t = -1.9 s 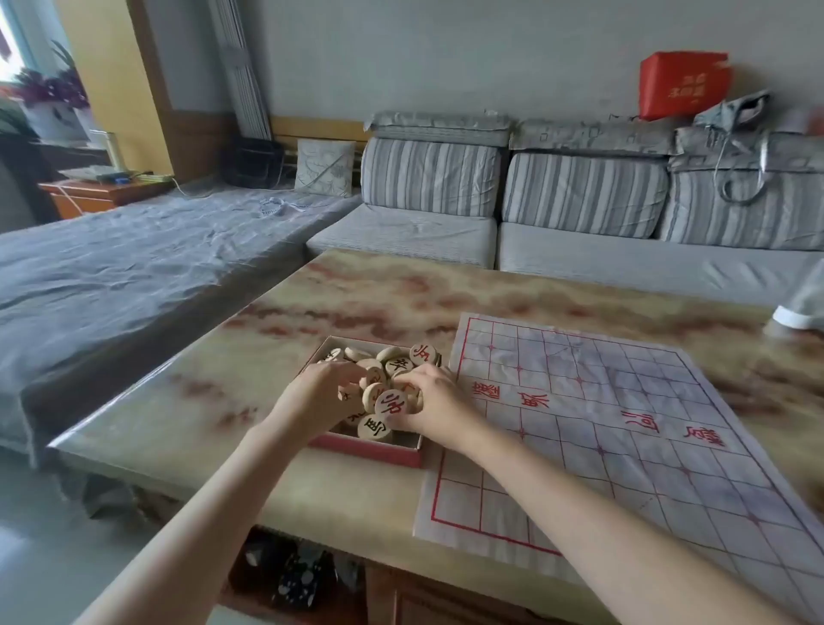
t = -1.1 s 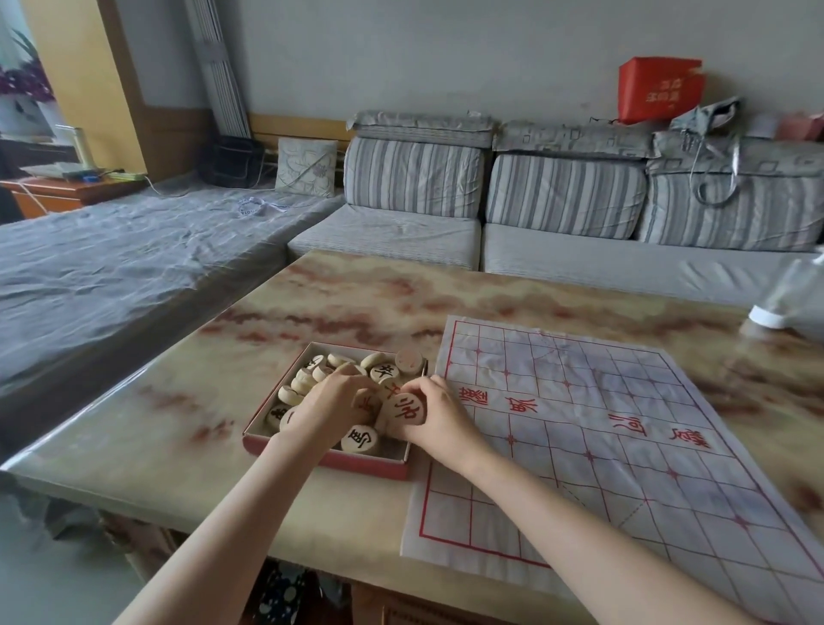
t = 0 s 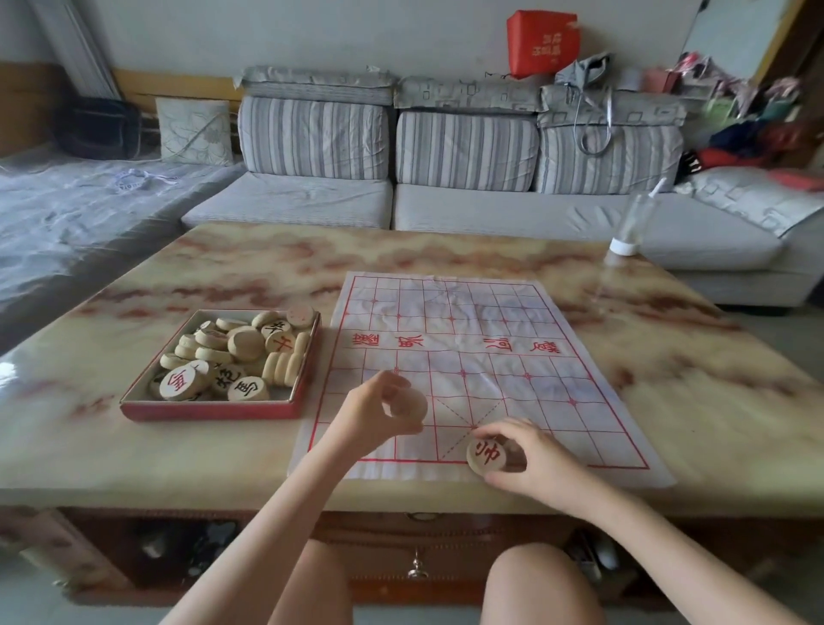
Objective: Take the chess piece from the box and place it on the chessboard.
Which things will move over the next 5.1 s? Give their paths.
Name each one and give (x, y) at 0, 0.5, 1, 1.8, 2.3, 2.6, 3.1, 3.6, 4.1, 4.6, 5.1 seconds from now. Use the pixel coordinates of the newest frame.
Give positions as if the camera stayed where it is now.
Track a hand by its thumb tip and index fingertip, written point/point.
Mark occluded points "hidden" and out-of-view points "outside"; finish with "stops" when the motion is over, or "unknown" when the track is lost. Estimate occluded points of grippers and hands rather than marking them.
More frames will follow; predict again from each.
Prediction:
round wooden piece with red 兵: (408, 405) (421, 398) (459, 369) stops
round wooden piece with black 炮: hidden hidden hidden hidden hidden (294, 363) (318, 341) (373, 350) (419, 359) (498, 383) (574, 389)
round wooden piece with red 炮: hidden hidden hidden hidden hidden (275, 364) (272, 348) (299, 344) (330, 345) (387, 361) (456, 365)
left hand: (421, 428)/(409, 386) (436, 414)/(421, 380) (464, 373)/(459, 349) (336, 355)/(354, 338) (265, 379)/(268, 340) (274, 366)/(273, 345) (284, 362)/(269, 333) (298, 333)/(308, 316) (357, 369)/(343, 327) (404, 379)/(389, 340) (470, 381)/(460, 347)
right hand: (480, 474)/(469, 430) (480, 456)/(473, 415) (522, 416)/(511, 397) (412, 389)/(400, 375) (303, 369)/(306, 342) (283, 368)/(296, 349) (308, 354)/(324, 332) (358, 366)/(365, 328) (401, 370)/(409, 336) (480, 398)/(491, 369) (554, 408)/(560, 379)

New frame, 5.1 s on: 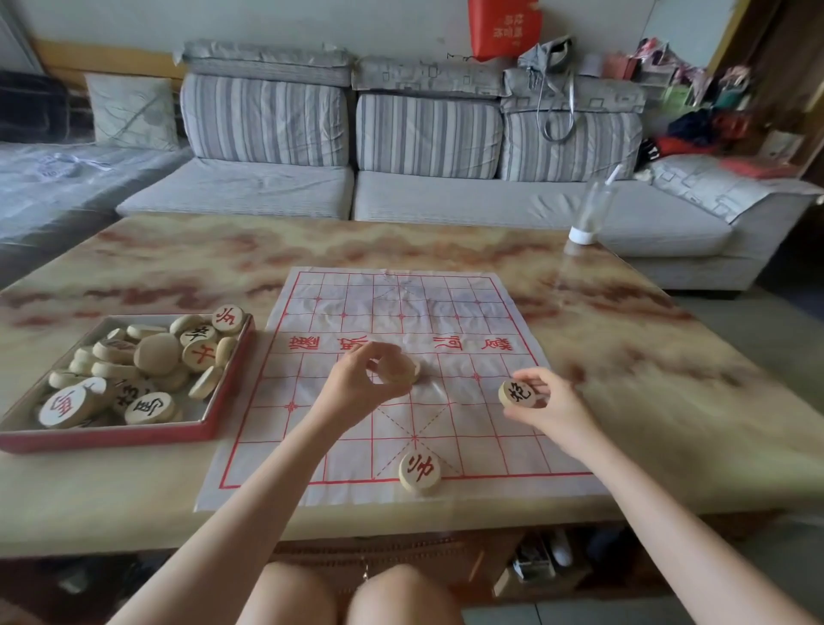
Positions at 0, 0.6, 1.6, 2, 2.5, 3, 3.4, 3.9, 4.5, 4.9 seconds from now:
round wooden piece with black 炮: (520, 393) (568, 389) (495, 305) (478, 289) (477, 297) stops
round wooden piece with red 炮: (397, 371) (510, 388) (521, 395) stops
round wooden piece with red 兵: hidden hidden hidden hidden hidden hidden (221, 350) (217, 351) (224, 315) (324, 315)
round wooden piece with red 炮: hidden hidden hidden hidden hidden hidden hidden (160, 356) (171, 332) (245, 329)
left hand: (410, 389)/(401, 351) (524, 408)/(518, 373) (463, 335)/(469, 325) (436, 329)/(438, 316) (409, 331)/(412, 314) (279, 337)/(284, 321) (170, 361)/(172, 321) (160, 367)/(164, 327) (181, 352)/(169, 320) (254, 347)/(248, 314)
right hand: (501, 413)/(508, 381) (550, 400)/(558, 373) (486, 319)/(495, 299) (467, 296)/(481, 282) (462, 288)/(469, 277) (349, 321)/(344, 313) (254, 343)/(239, 326) (221, 349)/(211, 338) (221, 323)/(218, 305) (314, 340)/(321, 306)

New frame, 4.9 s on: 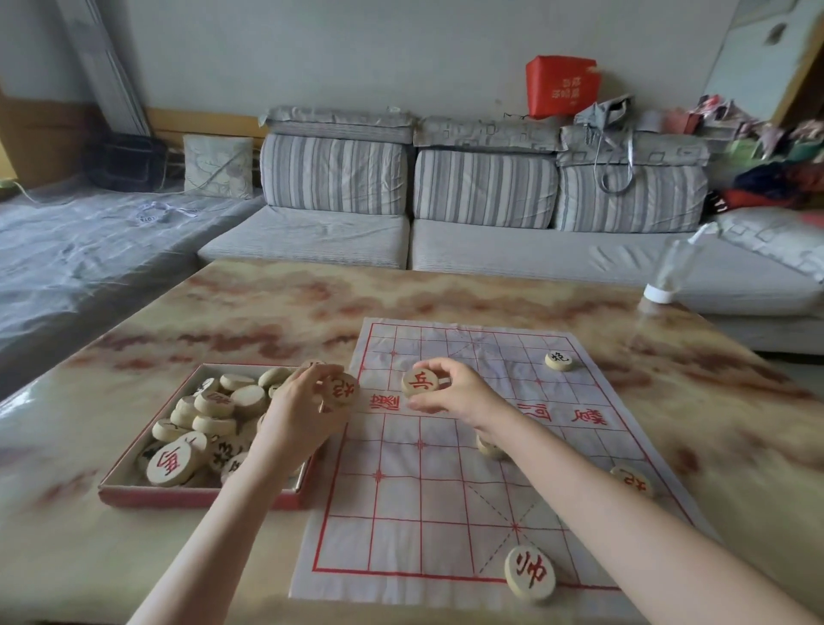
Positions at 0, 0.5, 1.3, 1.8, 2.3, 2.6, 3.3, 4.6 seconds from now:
round wooden piece with red 兵: (420, 381) (527, 384) (616, 393) (651, 451) (651, 458) stops
round wooden piece with red 炮: (340, 390) (447, 385) (522, 399) (538, 414) (519, 414) (431, 432) (379, 469) hidden
left hand: (348, 411)/(343, 375) (461, 404)/(454, 369) (539, 416)/(532, 381) (555, 431)/(547, 392) (535, 432)/(528, 393) (450, 455)/(440, 414) (394, 478)/(378, 437) (252, 454)/(238, 420)
right hand: (408, 406)/(411, 369) (513, 402)/(517, 368) (605, 408)/(614, 385) (641, 473)/(645, 441) (637, 440)/(634, 415) (543, 439)/(534, 424) (477, 470)/(467, 457) (276, 468)/(293, 438)

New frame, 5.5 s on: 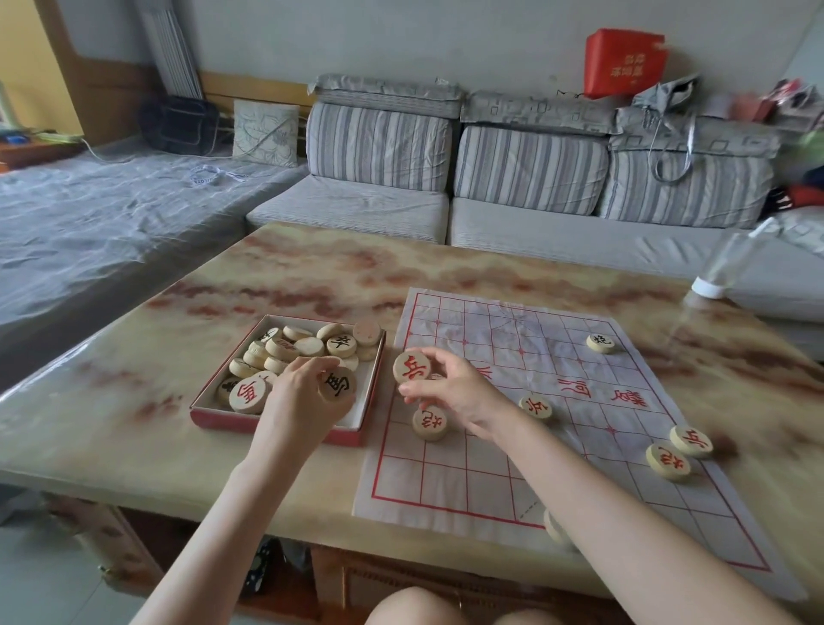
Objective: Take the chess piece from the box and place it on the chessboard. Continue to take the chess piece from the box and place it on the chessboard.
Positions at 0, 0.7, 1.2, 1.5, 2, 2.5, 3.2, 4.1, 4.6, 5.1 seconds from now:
round wooden piece with black 馬: (336, 384) (396, 382) (422, 367) (444, 325) (439, 293) stops
round wooden piece with red 兵: (412, 367) (467, 397) stops
round wooden piece with red 兵: (367, 334) (367, 334) (367, 334) (367, 334) (367, 334) (367, 334) (367, 334) (377, 326) (405, 380) (398, 388)
round wooden piece with black 卒: (341, 344) (341, 344) (341, 344) (341, 344) (341, 344) (341, 344) (341, 344) (343, 340) (372, 329) (372, 335)
left hand: (351, 393)/(338, 362) (409, 390)/(402, 358) (435, 373)/(426, 344) (457, 331)/(443, 307) (449, 292)/(435, 278) (450, 292)/(430, 279) (363, 313)/(369, 304) (358, 351)/(356, 326) (389, 341)/(376, 311) (385, 345)/(376, 324)
right hand: (400, 389)/(402, 356) (455, 409)/(461, 380) (471, 387)/(469, 366) (491, 351)/(483, 339) (489, 325)/(479, 319) (485, 328)/(475, 322) (419, 340)/(407, 326) (369, 333)/(372, 308) (399, 390)/(401, 363) (396, 385)/(402, 353)

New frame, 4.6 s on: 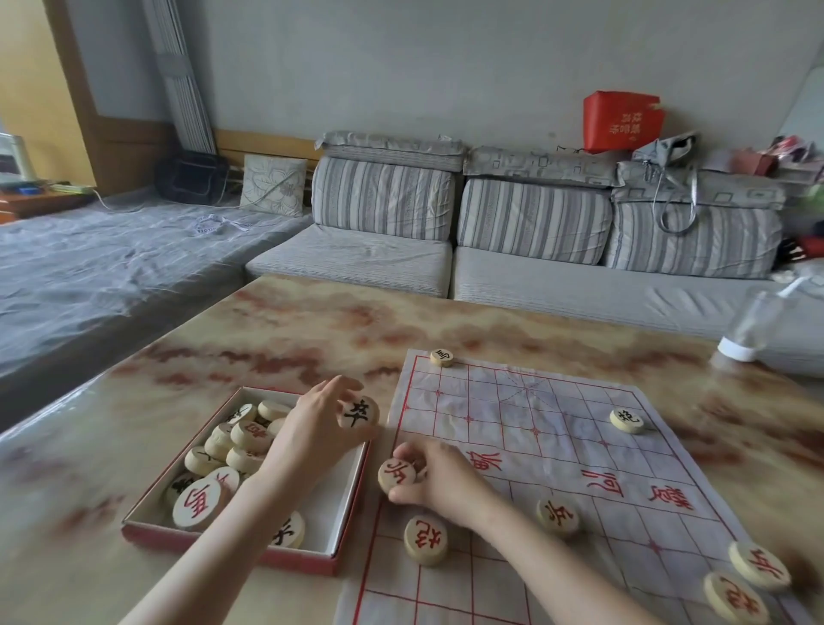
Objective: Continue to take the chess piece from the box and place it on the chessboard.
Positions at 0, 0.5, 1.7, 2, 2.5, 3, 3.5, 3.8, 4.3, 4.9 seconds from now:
round wooden piece with black 卒: (358, 412) (358, 421) (465, 413) stops
round wooden piece with red 士: (306, 460) (306, 460) (306, 460) (307, 461) (309, 462) (188, 423) (171, 445) (218, 456) (339, 611) outside
round wooden piece with red 馬: (198, 503) (198, 503) (198, 503) (198, 503) (198, 503) (198, 503) (220, 497) (322, 489) outside outside
left hand: (378, 428)/(364, 390) (373, 433)/(363, 405) (463, 408)/(456, 389) (361, 415)/(363, 389) (329, 464)/(333, 420) (210, 442)/(199, 398) (195, 471)/(190, 424) (250, 475)/(244, 433) outside/(360, 580) outside
right hand: (389, 492)/(392, 452) (385, 485)/(394, 440) (517, 453)/(506, 435) (461, 456)/(449, 438) (398, 467)/(386, 446) (230, 509)/(224, 456) (216, 519)/(214, 460) (311, 518)/(311, 455) outside/(412, 597) outside/(402, 621)

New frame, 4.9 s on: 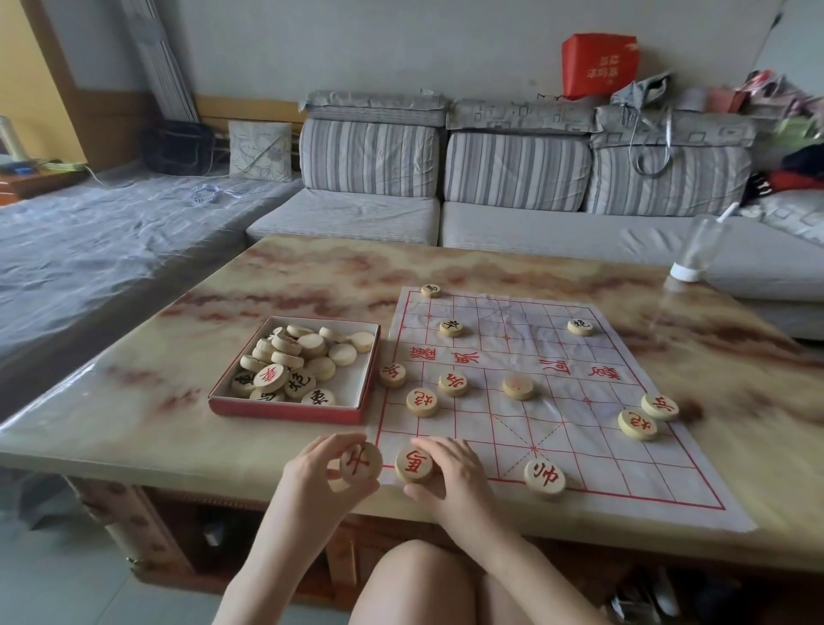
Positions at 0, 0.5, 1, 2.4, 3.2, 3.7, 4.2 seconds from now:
round wooden piece with red 士: (359, 461) (478, 469) (502, 468) hidden hidden (493, 465) hidden
round wooden piece with red 車: (269, 376) (269, 376) (269, 376) (260, 376) (250, 381) (334, 411) (371, 455)
round wooden piece with red 相: hidden hidden hidden hidden (296, 334) (394, 374) (457, 461)
left hand: (378, 489)/(373, 443) (499, 487)/(491, 439) (522, 482)/(514, 430) (281, 382)/(268, 369) (277, 385)/(263, 364) (352, 424)/(341, 393) (390, 468)/(384, 430)
right hand: (404, 478)/(407, 435) (550, 492)/(553, 462) (562, 509)/(561, 476) (314, 355)/(317, 338) (285, 356)/(291, 321) (382, 402)/(382, 361) (445, 485)/(440, 440)

